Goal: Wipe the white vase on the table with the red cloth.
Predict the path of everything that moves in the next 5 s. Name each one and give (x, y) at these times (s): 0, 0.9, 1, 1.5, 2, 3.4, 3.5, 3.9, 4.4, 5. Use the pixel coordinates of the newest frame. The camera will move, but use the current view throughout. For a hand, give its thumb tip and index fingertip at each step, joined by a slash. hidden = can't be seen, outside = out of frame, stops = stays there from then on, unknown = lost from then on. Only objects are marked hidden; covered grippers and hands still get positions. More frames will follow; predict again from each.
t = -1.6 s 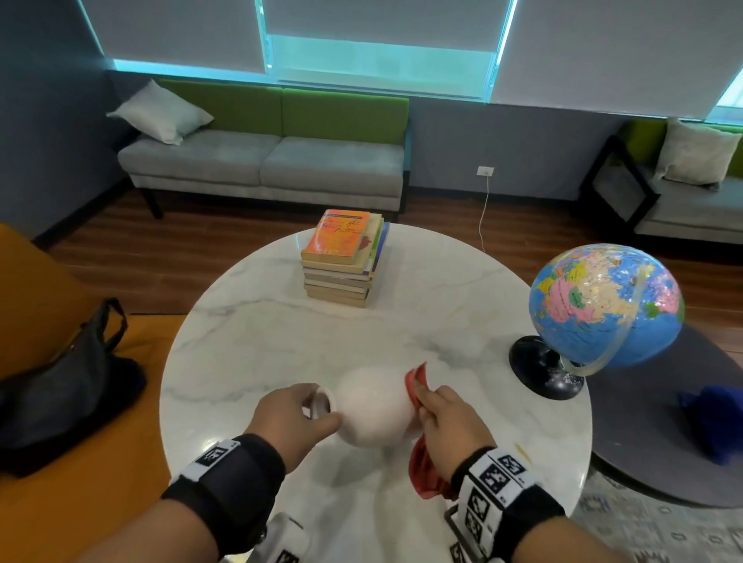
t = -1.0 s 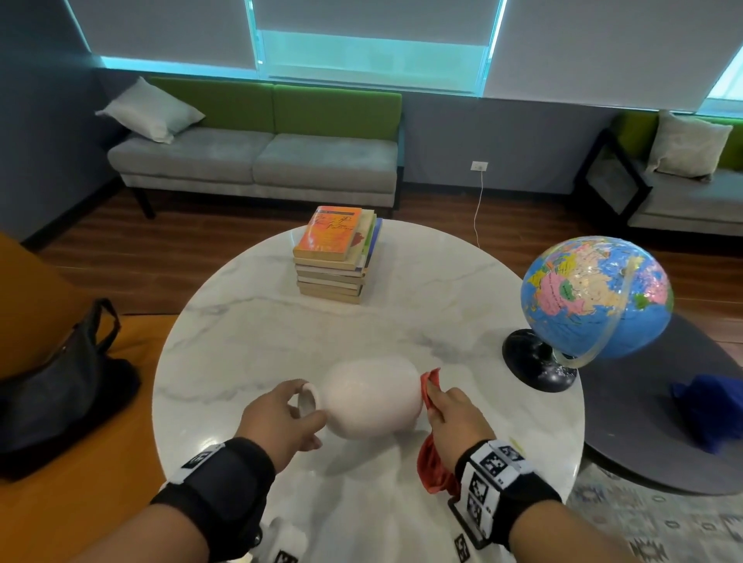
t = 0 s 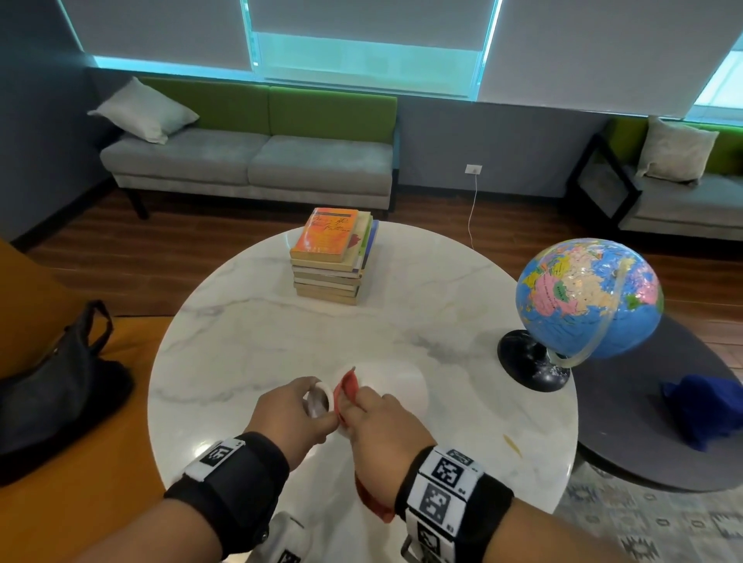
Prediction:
white vase: (383, 385) (369, 405) (345, 404) (392, 391) (362, 410) (369, 385) (366, 387) (364, 391) (359, 390) (343, 396)
red cloth: (352, 400) (405, 437) (346, 373) (367, 511) (363, 375) (342, 394) (347, 388) (340, 411) (345, 389) (374, 387)
left hand: (337, 415)/(333, 401) (343, 426)/(341, 404) (347, 421)/(345, 400) (339, 419)/(343, 402) (353, 422)/(342, 406) (327, 411)/(312, 428) (321, 415)/(311, 436) (319, 410)/(311, 447) (314, 404)/(311, 442) (295, 399)/(294, 445)
right hand: (363, 438)/(332, 386) (399, 397)/(385, 353) (359, 414)/(339, 365) (337, 421)/(316, 410) (381, 416)/(352, 360) (365, 440)/(329, 384) (374, 433)/(338, 376) (362, 473)/(324, 412) (365, 445)/(333, 381) (386, 451)/(373, 368)

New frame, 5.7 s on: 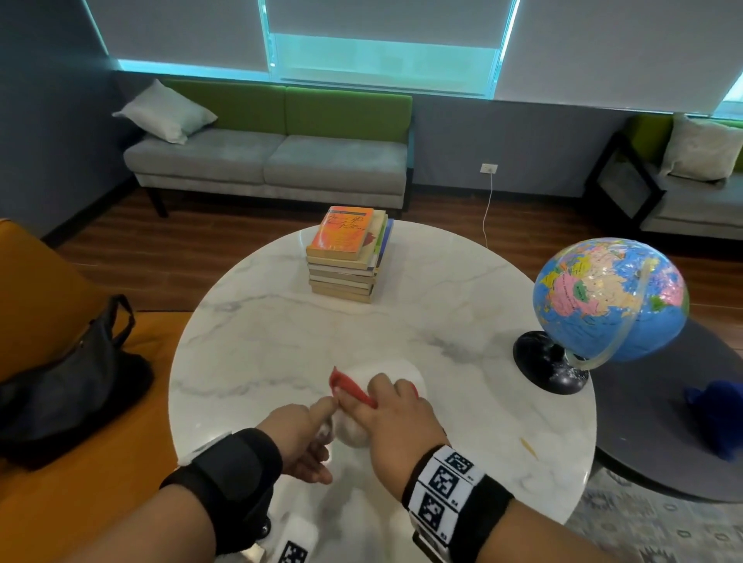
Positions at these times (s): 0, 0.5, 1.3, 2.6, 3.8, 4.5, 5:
white vase: (362, 400) (369, 434) (367, 403) (340, 433) (381, 421) (345, 430) (324, 408)
red cloth: (349, 388) (410, 481) (399, 428) (390, 444) (445, 471) (399, 468) (357, 384)
left hand: (335, 404)/(325, 437) (354, 436)/(346, 409) (378, 419)/(367, 390) (324, 418)/(323, 394) (380, 393)/(363, 368) (314, 436)/(324, 398) (287, 404)/(276, 414)
right hand: (371, 431)/(333, 379) (372, 408)/(371, 406) (394, 368)/(372, 343) (351, 414)/(340, 377) (454, 423)/(422, 405) (372, 394)/(358, 381) (361, 407)/(345, 373)

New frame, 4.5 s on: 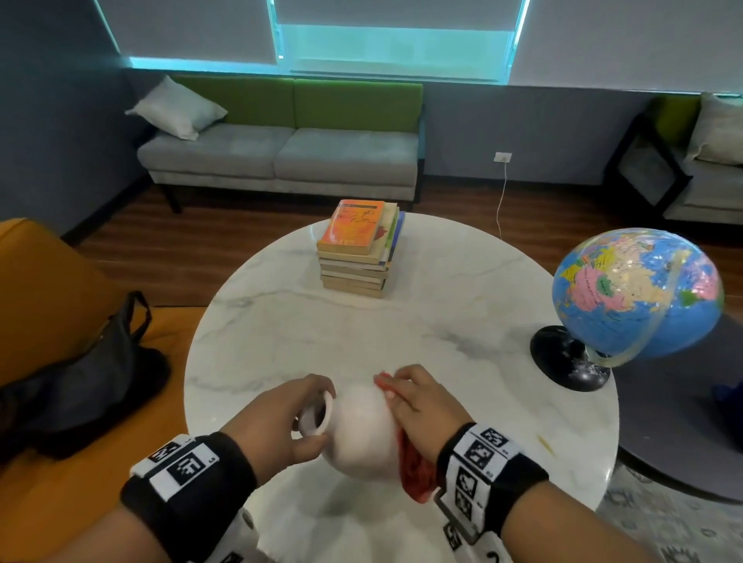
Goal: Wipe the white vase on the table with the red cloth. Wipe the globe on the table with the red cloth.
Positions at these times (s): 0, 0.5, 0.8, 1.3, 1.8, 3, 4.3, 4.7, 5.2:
white vase: (359, 430) (338, 406) (342, 395) (378, 379) (387, 380) (430, 266) (441, 236) stops
red cloth: (414, 467) (371, 381) (445, 454) (448, 459) (420, 430) (437, 308) (454, 321) (545, 348) (628, 358)
left hand: (328, 434)/(337, 396) (300, 401)/(290, 411) (286, 395)/(290, 421) (358, 340)/(335, 338) (399, 357)/(397, 330) (353, 359)/(350, 320) (350, 349)/(344, 319) (366, 348)/(369, 331) (408, 365)/(410, 350)
right hand: (386, 391)/(372, 378) (375, 405)/(358, 371) (439, 394)/(431, 370) (441, 397)/(431, 384) (393, 399)/(409, 354) (421, 279)/(451, 243) (472, 283)/(468, 269) (583, 295)/(589, 272) (644, 297)/(664, 303)

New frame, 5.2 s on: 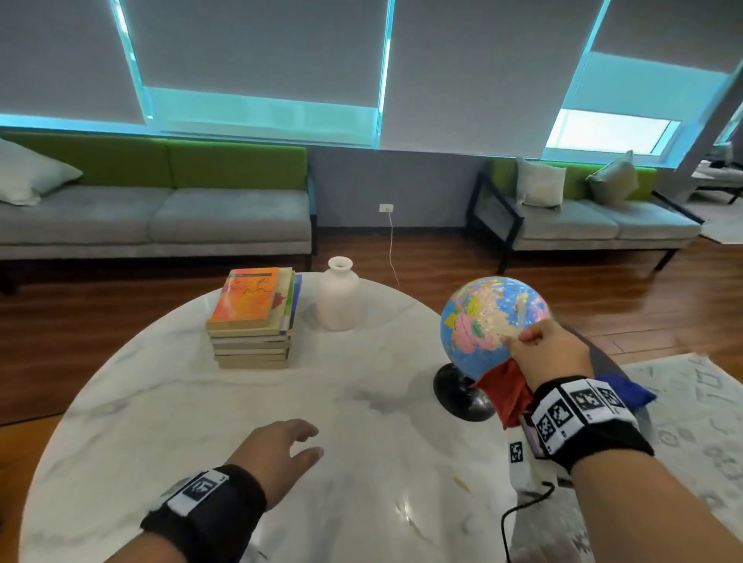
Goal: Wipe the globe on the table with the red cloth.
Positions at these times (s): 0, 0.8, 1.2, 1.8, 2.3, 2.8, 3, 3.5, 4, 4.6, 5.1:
red cloth: (505, 391) (445, 416) (433, 410) (426, 430) (433, 442) (420, 427) (424, 433) (425, 447) (419, 440) (413, 420) (415, 434)
globe on black stand: (495, 329) (342, 409) (346, 432) (342, 431) (346, 429) (343, 430) (344, 428) (341, 427) (343, 425) (339, 418) (343, 411)
left hand: (320, 445)/(320, 426) (312, 347)/(302, 317) (336, 472)/(328, 356) (338, 469)/(325, 353) (343, 468)/(320, 349) (344, 470)/(318, 350) (347, 470)/(319, 351) (348, 465)/(317, 349) (351, 463)/(315, 350) (347, 455)/(321, 342) (345, 452)/(326, 344)
right hand: (505, 336)/(519, 340) (418, 368)/(414, 367) (398, 373)/(400, 362) (406, 413)/(400, 383) (410, 396)/(404, 374) (390, 384)/(378, 372) (398, 396)/(388, 380) (405, 403)/(398, 383) (396, 399)/(388, 385) (394, 384)/(384, 366) (398, 404)/(387, 389)

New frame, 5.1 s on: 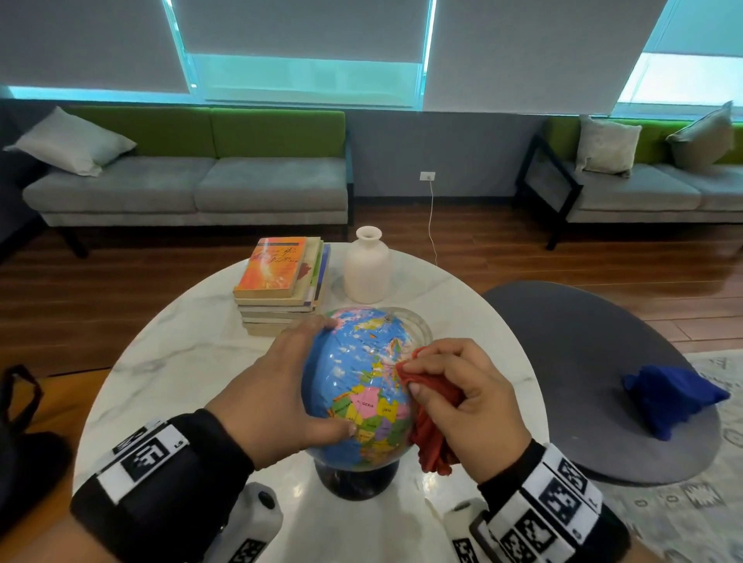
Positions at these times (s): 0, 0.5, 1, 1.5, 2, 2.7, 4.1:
red cloth: (431, 424) (434, 408) (427, 401) (432, 402) (427, 409) (423, 426) (430, 421)
right hand: (414, 389)/(403, 373) (408, 366)/(401, 351) (398, 357)/(387, 342) (402, 346)/(392, 334) (402, 368)/(386, 354) (395, 417)/(376, 411) (402, 372)/(392, 340)

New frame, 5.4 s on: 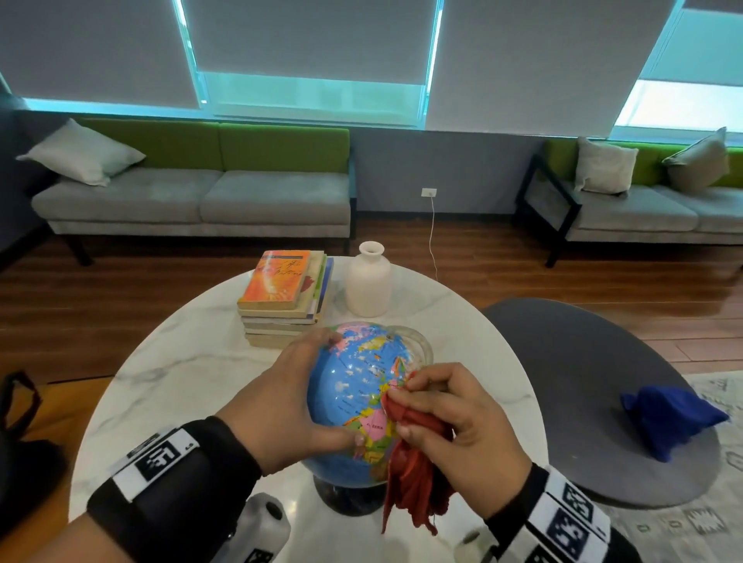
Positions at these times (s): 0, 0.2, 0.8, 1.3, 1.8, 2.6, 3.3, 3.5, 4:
red cloth: (413, 467) (426, 421) (425, 419) (416, 428) (406, 451) (387, 485) (405, 440) stops
left hand: (359, 446)/(346, 336) (375, 442)/(356, 332) (371, 448)/(351, 335) (368, 452)/(349, 338) (367, 452)/(350, 336) (365, 446)/(345, 327) (370, 445)/(345, 328) (373, 446)/(348, 331) (371, 440)/(346, 330)
right hand: (398, 431)/(388, 389) (406, 351)/(397, 330) (397, 361)/(391, 337) (391, 372)/(379, 354) (378, 404)/(365, 382) (357, 432)/(337, 415) (385, 367)/(368, 348) (384, 356)/(370, 341) (381, 360)/(370, 345)

